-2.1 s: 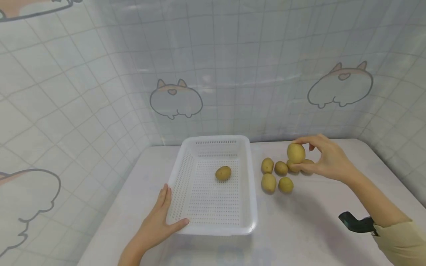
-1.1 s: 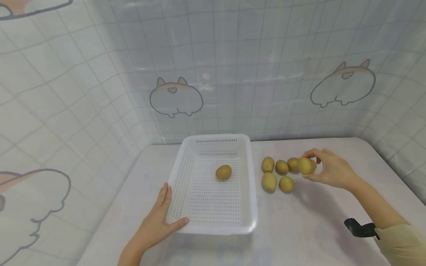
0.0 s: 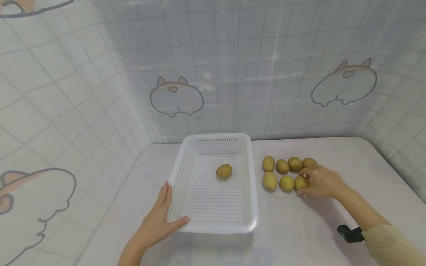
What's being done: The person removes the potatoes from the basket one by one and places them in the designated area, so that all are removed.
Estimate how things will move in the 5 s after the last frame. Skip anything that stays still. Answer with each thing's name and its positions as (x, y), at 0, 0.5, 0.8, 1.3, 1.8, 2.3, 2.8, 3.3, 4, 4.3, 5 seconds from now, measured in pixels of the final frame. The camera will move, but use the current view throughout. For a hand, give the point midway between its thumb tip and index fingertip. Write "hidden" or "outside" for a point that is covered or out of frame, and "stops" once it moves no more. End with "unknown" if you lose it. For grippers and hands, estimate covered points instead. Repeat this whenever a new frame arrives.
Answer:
right hand: (295, 187) (299, 180) (298, 172) (289, 166) (270, 162) (252, 163) (236, 165) (225, 168) (200, 170) (192, 169) (184, 166)

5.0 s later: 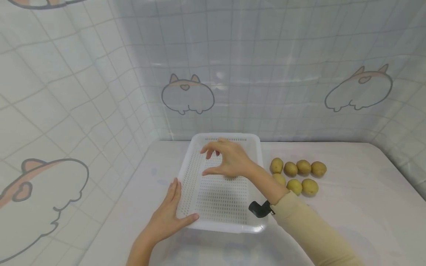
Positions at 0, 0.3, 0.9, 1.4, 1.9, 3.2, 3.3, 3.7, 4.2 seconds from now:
brownish potato: (233, 172) (233, 172) (233, 172) (233, 172) (230, 171) (214, 149) (212, 150) (210, 147) (214, 144)
right hand: (196, 165) (198, 162) (208, 162) (220, 167) (223, 172) (204, 153) (202, 152) (200, 151) (203, 147)

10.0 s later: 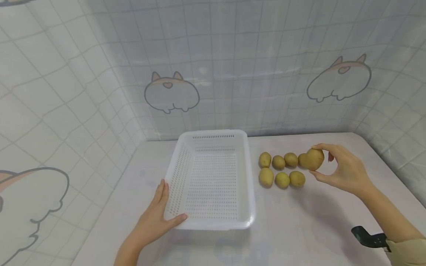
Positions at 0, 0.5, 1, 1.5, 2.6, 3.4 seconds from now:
brownish potato: (314, 159) (319, 163) (319, 175) (315, 181) stops
right hand: (311, 162) (316, 167) (315, 178) (309, 184) (306, 172) (260, 160)

